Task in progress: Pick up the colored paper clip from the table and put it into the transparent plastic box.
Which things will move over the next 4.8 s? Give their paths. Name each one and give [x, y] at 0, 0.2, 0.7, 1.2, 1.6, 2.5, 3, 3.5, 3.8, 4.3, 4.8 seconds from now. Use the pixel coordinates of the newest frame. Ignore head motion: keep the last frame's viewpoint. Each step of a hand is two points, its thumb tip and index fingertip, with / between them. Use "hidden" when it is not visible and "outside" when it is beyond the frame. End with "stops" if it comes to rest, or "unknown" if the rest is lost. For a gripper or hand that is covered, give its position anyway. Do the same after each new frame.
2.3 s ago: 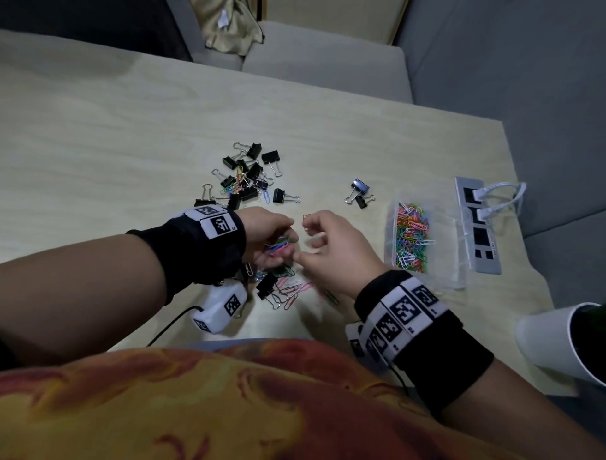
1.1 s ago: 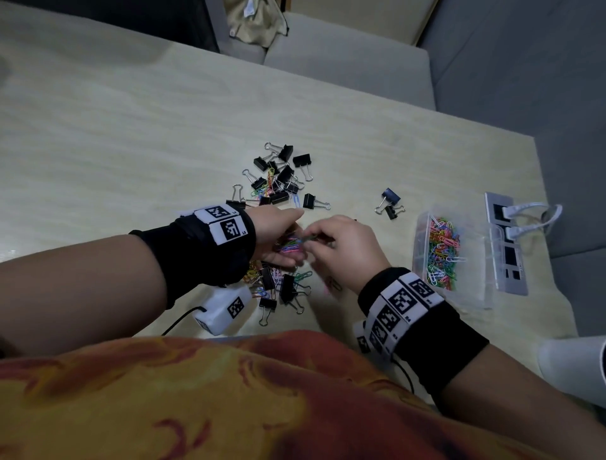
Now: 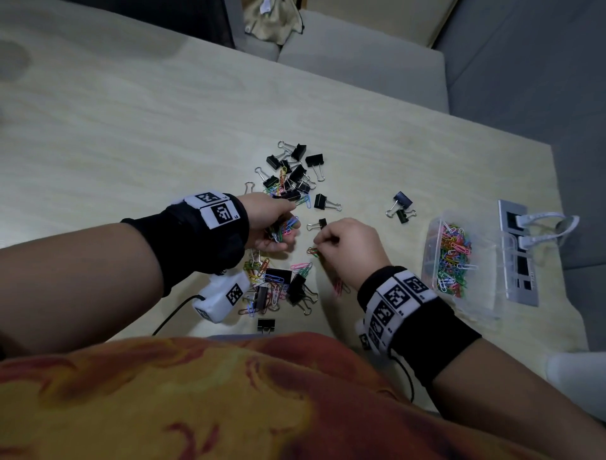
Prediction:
bunch of colored paper clips: [282, 229] [283, 236] [269, 215] [269, 213] [265, 214] [266, 216] [269, 219] [268, 218] [263, 215] [254, 215] [258, 215]
black binder clip: [296, 287] [296, 287] [300, 283] [337, 222] [345, 213] stops
large black binder clip: [278, 276] [278, 276] [278, 276] [278, 276] [285, 270] [346, 205] [356, 198] stops
small black binder clip: hidden hidden hidden [316, 263] [316, 263] [316, 263] [322, 261] [353, 210] [355, 223] stops
black binder clip: [261, 298] [261, 298] [261, 298] [261, 298] [261, 298] [261, 298] [261, 298] [261, 298] [261, 298] [260, 300] [337, 221]
left hand: [295, 202]/[297, 225] [310, 205]/[309, 230] [288, 196]/[284, 210] [287, 194]/[283, 210] [283, 195]/[279, 210] [284, 197]/[280, 211] [287, 200]/[284, 213] [286, 200]/[282, 214] [281, 197]/[277, 211] [275, 196]/[271, 211] [276, 197]/[272, 211]
right hand: [324, 241]/[314, 241] [293, 227]/[287, 221] [300, 289]/[297, 279] [324, 229]/[327, 208] [288, 272]/[286, 258] [352, 205]/[354, 193] [322, 262]/[321, 250] [350, 211]/[353, 204] [297, 269]/[287, 240] [263, 317]/[264, 303] [333, 231]/[331, 200]

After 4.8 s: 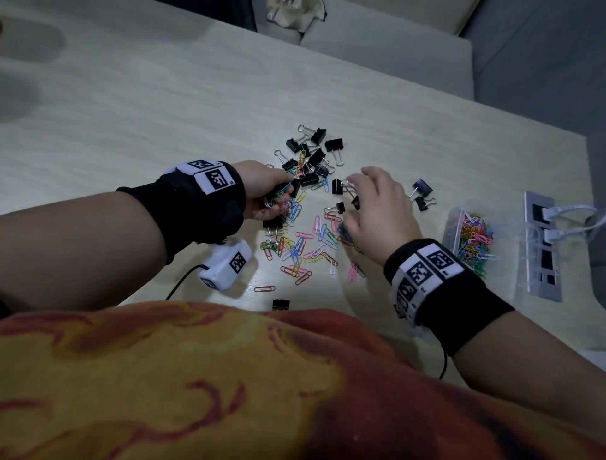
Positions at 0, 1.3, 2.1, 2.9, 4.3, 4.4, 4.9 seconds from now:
bunch of colored paper clips: [276, 194] [259, 185] [257, 183] [266, 187] [296, 209] [289, 208] [294, 207]
black binder clip: [273, 222] [272, 221] [309, 179] stops
left hand: [295, 178]/[291, 190] [276, 167]/[274, 181] [273, 167]/[271, 180] [282, 171]/[279, 183] [315, 191]/[312, 205] [311, 188]/[307, 201] [316, 187]/[312, 201]
right hand: [350, 213]/[349, 183] [284, 233]/[261, 224] [271, 232]/[272, 203] [310, 273]/[305, 266] [337, 198]/[330, 189] [320, 222]/[312, 202] [353, 257]/[339, 252]

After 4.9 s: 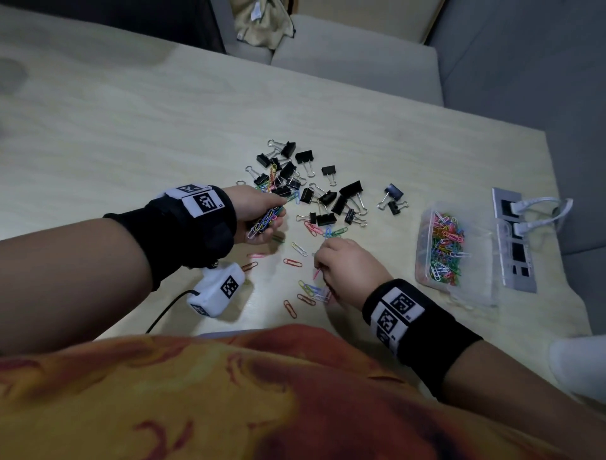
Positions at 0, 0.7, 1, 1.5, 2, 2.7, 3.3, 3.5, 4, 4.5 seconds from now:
transparent plastic box: [456, 253] [456, 253] [454, 257] [436, 254] [416, 245] stops
bunch of colored paper clips: [265, 222] [428, 229] [457, 242] hidden hidden hidden hidden hidden hidden hidden
bunch of colored paper clips: hidden hidden hidden [327, 283] [327, 283] [311, 265] [291, 237] [289, 235] [291, 238] [266, 233]
left hand: [286, 200]/[282, 214] [449, 212]/[450, 226] [479, 206]/[469, 229] [410, 233]/[404, 240] [282, 314]/[294, 250] [322, 230]/[319, 246] [306, 224]/[303, 239] [301, 227]/[299, 242] [305, 217]/[307, 239] [281, 216]/[278, 229]
right hand: [329, 266]/[316, 262] [460, 252]/[458, 247] [474, 258]/[464, 246] [451, 279]/[441, 261] [351, 288]/[363, 243] [331, 258]/[329, 256] [301, 294]/[299, 252] [328, 270]/[315, 260] [296, 239]/[286, 221] [319, 272]/[300, 249]

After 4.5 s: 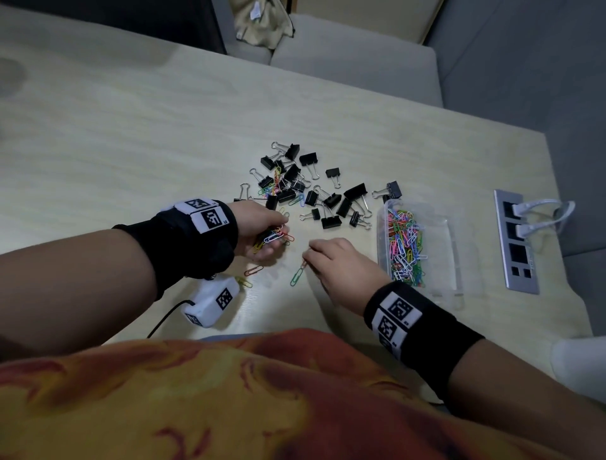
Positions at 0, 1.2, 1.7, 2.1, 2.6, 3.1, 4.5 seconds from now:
bunch of colored paper clips: [272, 236] [272, 231] [272, 234] [268, 236] [234, 211] [247, 223] [406, 227]
left hand: [287, 219]/[284, 233] [288, 215]/[284, 230] [288, 217]/[286, 233] [294, 209]/[291, 231] [249, 192]/[245, 208] [266, 203]/[261, 217] [430, 188]/[415, 212]
right hand: [325, 275]/[306, 252] [325, 262]/[326, 244] [315, 251]/[309, 250] [279, 223]/[272, 212] [259, 301]/[236, 277] [279, 255]/[272, 229] [428, 246]/[422, 230]

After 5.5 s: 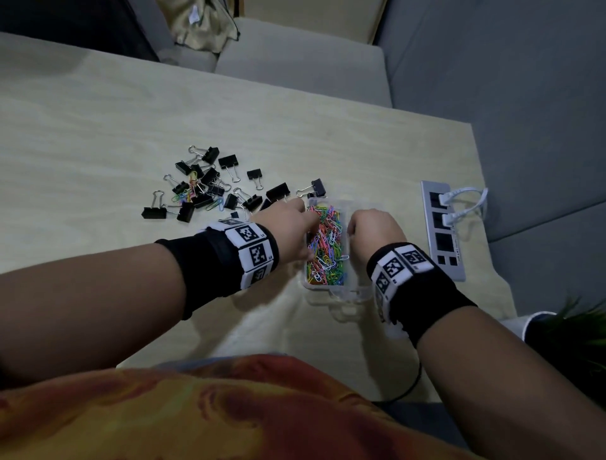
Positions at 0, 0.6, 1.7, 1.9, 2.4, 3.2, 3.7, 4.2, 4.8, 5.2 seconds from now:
bunch of colored paper clips: hidden hidden hidden hidden [166, 246] [170, 247] [166, 248] [152, 239] [152, 244] [175, 244]
left hand: [316, 256]/[312, 226] [314, 255]/[310, 208] [192, 227]/[190, 230] [205, 217]/[208, 245] [184, 209]/[183, 240] [194, 222]/[184, 244] [189, 217]/[189, 248] [173, 222]/[167, 234] [170, 226]/[172, 240] [197, 222]/[199, 239]
right hand: [362, 229]/[351, 227] [333, 255]/[329, 248] [224, 263]/[216, 264] [212, 255]/[205, 253] [219, 272]/[207, 253] [217, 236]/[225, 236] [211, 263]/[221, 262] [185, 255]/[206, 241] [197, 267]/[204, 252] [176, 232]/[174, 221]

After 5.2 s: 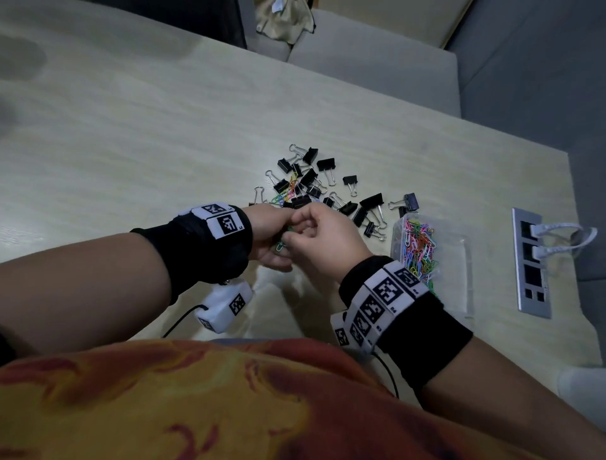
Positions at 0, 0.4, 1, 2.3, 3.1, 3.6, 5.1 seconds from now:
bunch of colored paper clips: [282, 242] [277, 239] [280, 237] [251, 214] [248, 216] [253, 219] [255, 220]
left hand: [304, 224]/[307, 241] [293, 220]/[295, 236] [295, 211]/[300, 236] [265, 190]/[269, 208] [260, 194]/[260, 208] [262, 193]/[269, 215] [266, 193]/[272, 215]
right hand: [291, 233]/[292, 222] [338, 241]/[332, 228] [306, 237]/[309, 241] [297, 203]/[290, 200] [289, 192]/[293, 187] [286, 207]/[288, 208] [294, 220]/[292, 218]

